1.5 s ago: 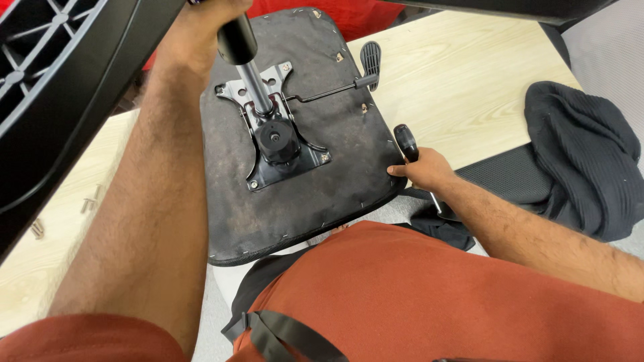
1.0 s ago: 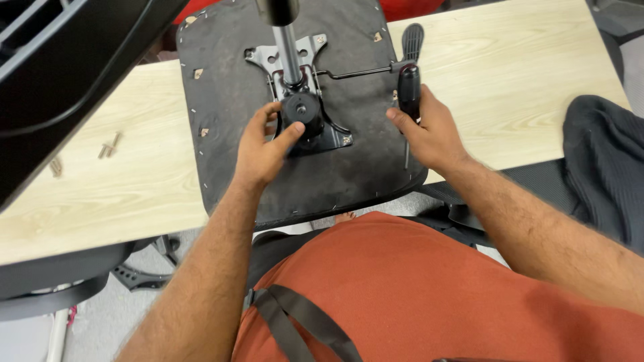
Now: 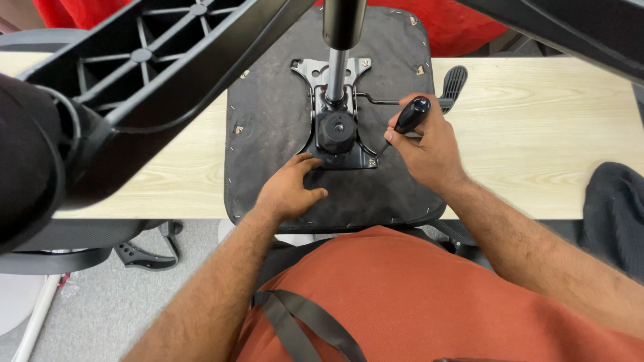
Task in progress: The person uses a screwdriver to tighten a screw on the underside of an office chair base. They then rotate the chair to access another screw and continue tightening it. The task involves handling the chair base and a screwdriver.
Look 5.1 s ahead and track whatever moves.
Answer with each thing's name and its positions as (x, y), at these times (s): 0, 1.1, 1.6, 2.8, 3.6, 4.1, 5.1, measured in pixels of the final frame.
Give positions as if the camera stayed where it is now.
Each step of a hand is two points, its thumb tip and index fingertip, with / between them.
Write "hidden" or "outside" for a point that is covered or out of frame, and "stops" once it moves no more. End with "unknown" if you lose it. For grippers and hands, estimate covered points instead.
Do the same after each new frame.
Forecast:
black-handled screwdriver: (406, 121) (388, 123) (381, 122) (382, 124) (386, 122) (382, 120) (382, 119)
left hand: (322, 195)/(316, 162) (374, 136)/(378, 99) (384, 127)/(395, 99) (391, 134)/(391, 104) (397, 130)/(408, 97) (404, 132)/(388, 108) (406, 127)/(400, 96)
right hand: (388, 132)/(402, 108) (378, 142)/(371, 123) (364, 155)/(366, 137) (367, 151)/(363, 137) (373, 144)/(369, 137) (370, 145)/(371, 121) (373, 145)/(376, 132)

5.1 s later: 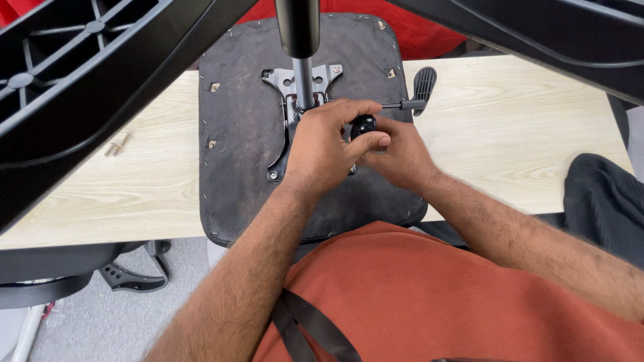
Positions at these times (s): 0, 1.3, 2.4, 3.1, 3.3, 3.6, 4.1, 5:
left hand: (386, 137)/(377, 106) (370, 133)/(382, 98) (363, 131)/(371, 101) (366, 133)/(378, 106) (373, 135)/(373, 107) (370, 133)/(369, 95) (370, 128)/(374, 104) (360, 125)/(372, 91)
right hand: (356, 153)/(358, 140) (353, 150)/(357, 144) (350, 148)/(349, 131) (349, 147)/(347, 137) (347, 148)/(348, 130) (351, 145)/(354, 133) (347, 146)/(351, 126) (355, 137)/(350, 130)

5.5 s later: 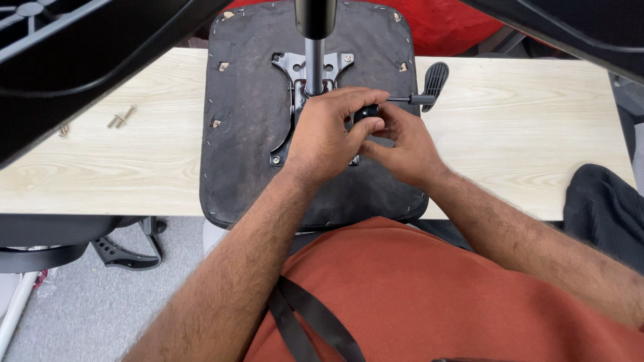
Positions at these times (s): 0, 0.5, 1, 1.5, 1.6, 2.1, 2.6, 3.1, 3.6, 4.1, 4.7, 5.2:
black-handled screwdriver: (366, 114) (370, 116) (381, 120) (375, 118) (374, 115) (375, 114) (381, 117) (378, 117) (383, 118) (384, 120) (374, 120) (380, 113)
left hand: (381, 122)/(385, 95) (393, 129)/(387, 99) (378, 126)/(396, 96) (375, 122)/(390, 99) (374, 120)/(388, 96) (387, 124)/(385, 95) (382, 122)/(395, 99) (385, 125)/(388, 101) (390, 128)/(399, 91) (386, 128)/(402, 100) (394, 132)/(384, 107) (388, 124)/(399, 86)
right hand: (356, 142)/(362, 113) (362, 138)/(362, 124) (362, 143)/(359, 130) (367, 137)/(369, 124) (366, 137)/(367, 123) (365, 135)/(363, 119) (360, 142)/(361, 130) (364, 140)/(366, 116) (366, 140)/(367, 128) (368, 143)/(369, 135) (363, 142)/(368, 116) (367, 132)/(369, 121)

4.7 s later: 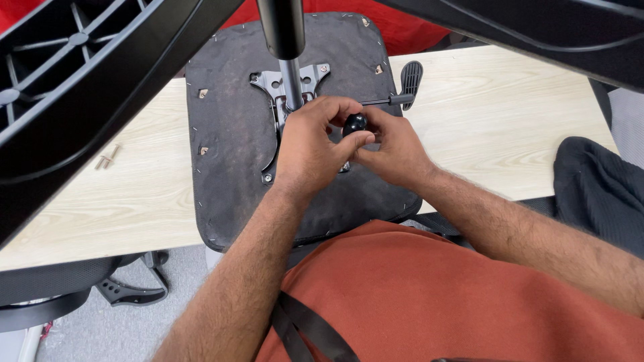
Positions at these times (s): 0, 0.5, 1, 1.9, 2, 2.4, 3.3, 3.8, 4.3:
left hand: (373, 136)/(360, 113) (365, 129)/(371, 91) (364, 130)/(367, 103) (371, 135)/(364, 92) (368, 132)/(369, 91) (358, 128)/(366, 103) (372, 134)/(360, 102) (363, 130)/(377, 99) (366, 131)/(362, 107)
right hand: (345, 148)/(347, 122) (348, 138)/(349, 126) (345, 149)/(347, 124) (351, 145)/(347, 128) (348, 144)/(345, 131) (347, 148)/(346, 128) (347, 143)/(344, 127) (351, 146)/(348, 139) (342, 146)/(346, 120)

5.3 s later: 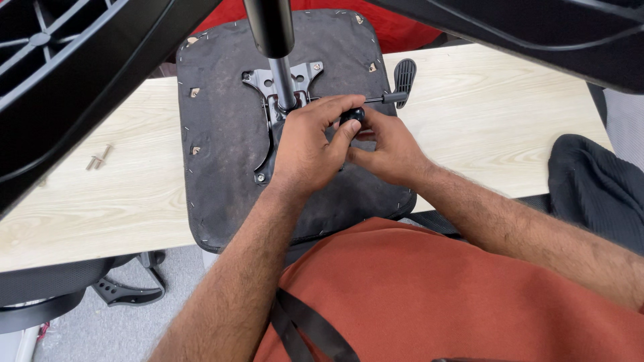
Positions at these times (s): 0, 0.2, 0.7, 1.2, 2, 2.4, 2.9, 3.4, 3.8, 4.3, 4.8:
left hand: (356, 122)/(361, 99) (362, 127)/(360, 104) (368, 132)/(366, 91) (363, 132)/(365, 106) (355, 128)/(364, 102) (359, 130)/(357, 109) (364, 134)/(354, 90) (347, 126)/(359, 103) (350, 125)/(359, 103) (358, 133)/(361, 92) (357, 130)/(359, 106)

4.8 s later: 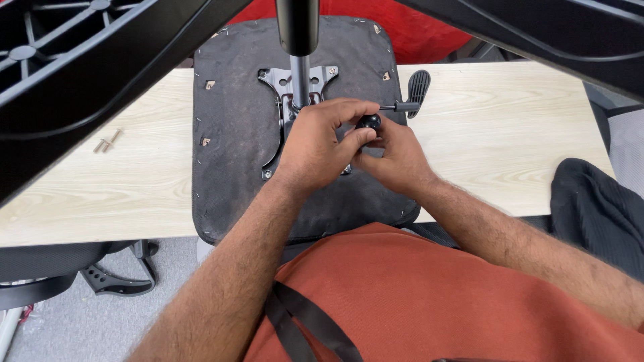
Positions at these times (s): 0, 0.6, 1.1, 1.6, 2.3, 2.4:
left hand: (372, 133)/(375, 110) (371, 139)/(382, 102) (368, 137)/(365, 111) (333, 131)/(346, 97) (365, 134)/(364, 114) (365, 134)/(364, 116)
right hand: (351, 151)/(354, 127) (354, 149)/(354, 140) (346, 154)/(352, 123) (355, 139)/(352, 114) (349, 129)/(365, 109) (350, 127)/(364, 111)

